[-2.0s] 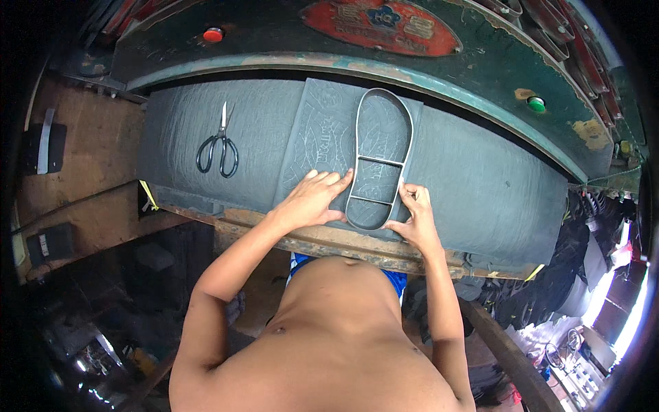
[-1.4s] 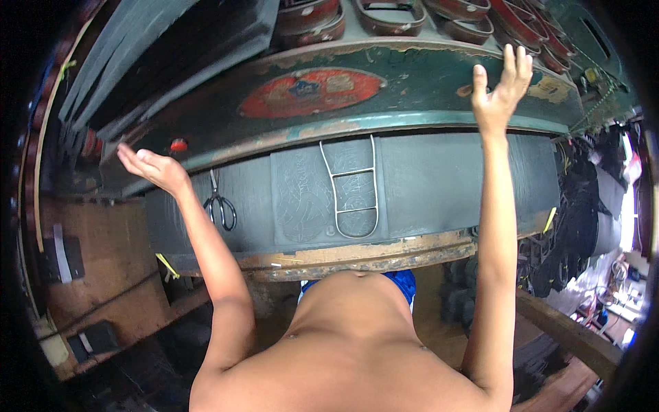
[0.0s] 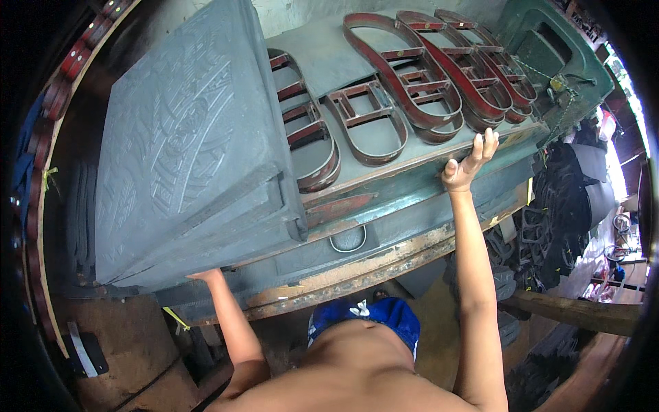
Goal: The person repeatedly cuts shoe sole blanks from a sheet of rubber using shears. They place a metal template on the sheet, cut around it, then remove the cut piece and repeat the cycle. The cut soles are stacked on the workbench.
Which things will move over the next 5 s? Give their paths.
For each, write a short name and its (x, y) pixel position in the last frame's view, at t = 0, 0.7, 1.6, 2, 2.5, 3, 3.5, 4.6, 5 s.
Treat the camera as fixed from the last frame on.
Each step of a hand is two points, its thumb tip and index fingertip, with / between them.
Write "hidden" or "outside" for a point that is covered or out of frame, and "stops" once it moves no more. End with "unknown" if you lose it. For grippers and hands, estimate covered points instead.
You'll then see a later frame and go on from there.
sole-shaped metal cutting die: (348, 239) (348, 239) (348, 239) (348, 239) (348, 239) (359, 266) (415, 313) (466, 246) (460, 252)
black-handled shears: (223, 253) (223, 253) (223, 253) (223, 253) (223, 253) (223, 253) (223, 253) (253, 300) (299, 302)
gray rubber sole blank: hidden hidden hidden hidden hidden (354, 239) (393, 285) (217, 324) (217, 324)
sliding press table with gray cutting mat: (350, 252) (350, 252) (339, 229) (333, 222) (333, 240) (342, 280) stops
left hand: (199, 245)/(163, 268) (176, 244)/(151, 252) (288, 286)/(286, 282) (287, 275)/(283, 271) (296, 292)/(290, 289) (342, 303)/(345, 305) (350, 328)/(358, 319) (262, 321)/(250, 317) (303, 325)/(296, 320)
right hand: (449, 161)/(478, 133) (441, 150)/(471, 124) (369, 272)/(371, 253) (366, 264)/(369, 243) (377, 280)/(378, 260) (364, 316)/(360, 291) (418, 321)/(403, 303) (449, 266)/(450, 259) (389, 337)/(391, 327)

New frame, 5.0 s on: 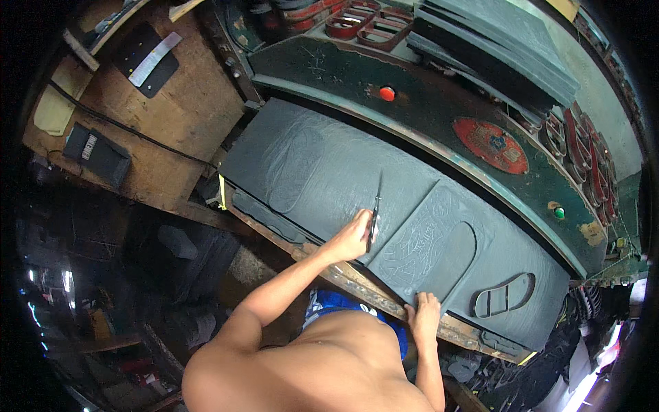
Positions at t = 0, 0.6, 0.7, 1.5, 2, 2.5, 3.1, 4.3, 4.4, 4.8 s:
black-handled shears: (374, 216) (420, 247) (422, 249) (432, 247) (427, 249) (432, 241) (404, 222) (403, 248) (402, 246) (406, 252)
dark gray rubber sheet: (429, 245) (412, 273) (412, 276) (412, 282) (412, 283) (413, 284) (411, 276) (387, 237) (373, 251) (367, 258)
left hand: (372, 231)/(371, 222) (410, 256)/(415, 251) (409, 257)/(415, 252) (416, 259)/(421, 253) (416, 257)/(419, 253) (424, 247)/(422, 250) (397, 224)/(404, 219) (402, 253)/(407, 248) (400, 252)/(407, 247) (405, 256)/(409, 253)
right hand: (408, 310)/(419, 302) (435, 238)/(452, 221) (427, 238)/(442, 219) (429, 236)/(436, 230) (431, 235)/(438, 230) (432, 236)/(438, 232) (432, 233)/(441, 223) (431, 212)/(444, 199) (423, 224)/(432, 210) (417, 236)/(424, 223)

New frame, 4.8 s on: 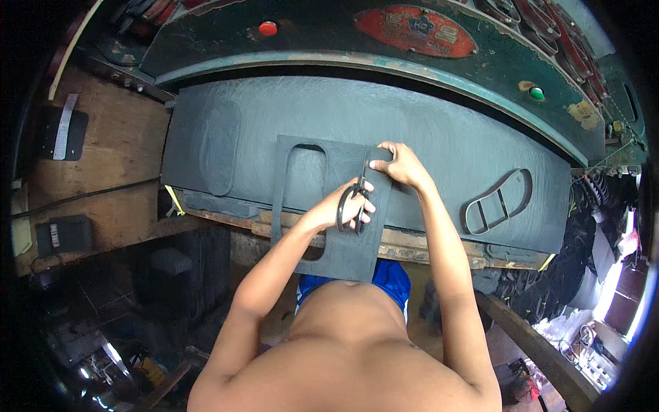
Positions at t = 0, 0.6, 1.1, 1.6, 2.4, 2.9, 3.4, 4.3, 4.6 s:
sole-shaped metal cutting die: (498, 202) (498, 202) (498, 202) (498, 202) (498, 202) (513, 134) (511, 155) (426, 87) (410, 108)
black-handled shears: (358, 194) (356, 192) (348, 171) (270, 101) (264, 89) stops
dark gray rubber sheet: (331, 207) (329, 209) (326, 209) (350, 122) (392, 104) (381, 101) (394, 94) (408, 96) (408, 96)
left hand: (364, 196)/(370, 190) (360, 195)/(368, 191) (357, 165)/(363, 163) (284, 112)/(260, 106) (329, 103)/(337, 107) (334, 114)/(329, 109) (352, 105)/(340, 98) (338, 83)/(334, 72) (358, 134)/(359, 111)
right hand: (373, 167)/(378, 148) (373, 164)/(381, 153) (372, 161)/(377, 148) (408, 197)/(398, 169) (461, 139)/(451, 158) (486, 132)/(500, 149) (501, 147)/(508, 152) (445, 126)/(450, 124) (423, 136)/(424, 130)

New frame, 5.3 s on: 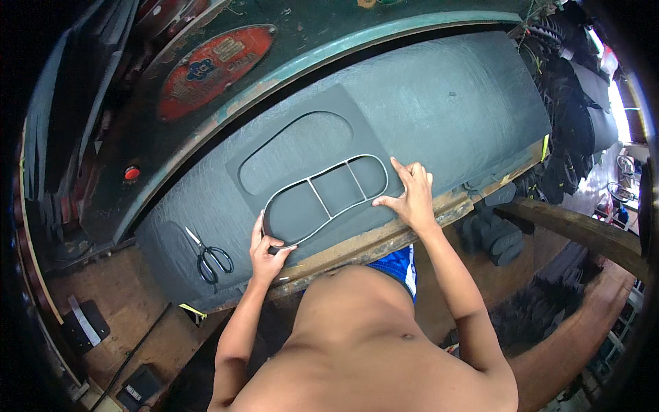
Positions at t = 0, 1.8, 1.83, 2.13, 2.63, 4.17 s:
left hand: (293, 246)/(278, 245) (301, 244)/(268, 234) (303, 244)/(271, 238) (305, 241)/(276, 236) (297, 245)/(278, 230) (287, 242)/(275, 241)

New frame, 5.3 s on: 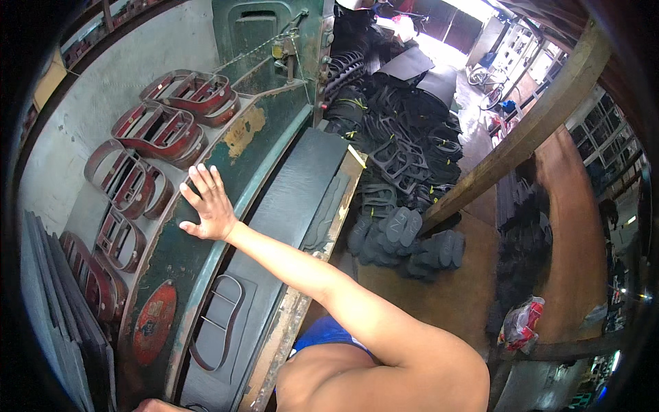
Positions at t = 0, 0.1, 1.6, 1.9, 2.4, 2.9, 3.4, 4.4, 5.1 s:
sole-shaped metal cutting die: (217, 321) (217, 321) (217, 321) (217, 321) (217, 321) (217, 321) (217, 321) (212, 315) (346, 224)
dark gray rubber sheet: (214, 324) (214, 324) (214, 324) (214, 324) (214, 324) (214, 324) (214, 324) (214, 324) (230, 264)
gray rubber sole blank: hidden hidden hidden hidden hidden hidden hidden (234, 319) (349, 229)
sliding press table with gray cutting mat: (263, 268) (263, 268) (263, 268) (263, 268) (263, 268) (254, 308) (225, 325) (247, 284) (247, 284)
left hand: outside outside outside outside (221, 411)/(213, 407) (229, 399)/(227, 397) (224, 388)/(223, 387) (190, 362)/(195, 366) (184, 298)/(193, 303)
right hand: (180, 227)/(180, 184) (180, 226)/(180, 183) (202, 218)/(205, 174) (201, 217)/(204, 172) (275, 330)/(264, 316) (274, 335)/(262, 317) (268, 325)/(255, 304) (228, 332)/(226, 326) (371, 212)/(348, 207)

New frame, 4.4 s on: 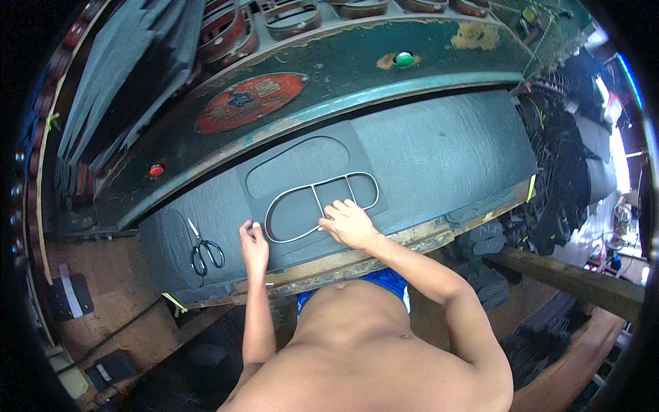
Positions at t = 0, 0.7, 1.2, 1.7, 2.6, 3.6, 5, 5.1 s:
sole-shaped metal cutting die: (320, 205) (503, 252) (495, 308) (483, 316) (344, 270) (384, 210) (379, 203) (380, 203)
dark gray rubber sheet: (311, 187) (374, 174) (516, 170) (591, 205) hidden hidden hidden hidden
gray rubber sole blank: (177, 250) (177, 250) (177, 250) (177, 250) (177, 250) (188, 262) (105, 262) (83, 211)
gray rubber sole blank: (320, 205) (481, 239) (469, 291) (458, 297) (353, 237) (272, 220) (119, 234) (93, 192)
left hand: (253, 223)/(253, 225) (309, 176)/(312, 185) (497, 183)/(488, 177) (556, 218)/(573, 192) (335, 264)/(324, 248) (207, 246)/(182, 248) (143, 265)/(120, 259) (108, 216)/(89, 221)
right hand: (322, 231)/(325, 225) (514, 261)/(505, 237) (499, 318)/(496, 296) (488, 324)/(484, 303) (350, 282)/(354, 252) (381, 209)/(375, 189) (362, 222)/(359, 199) (362, 221)/(359, 199)

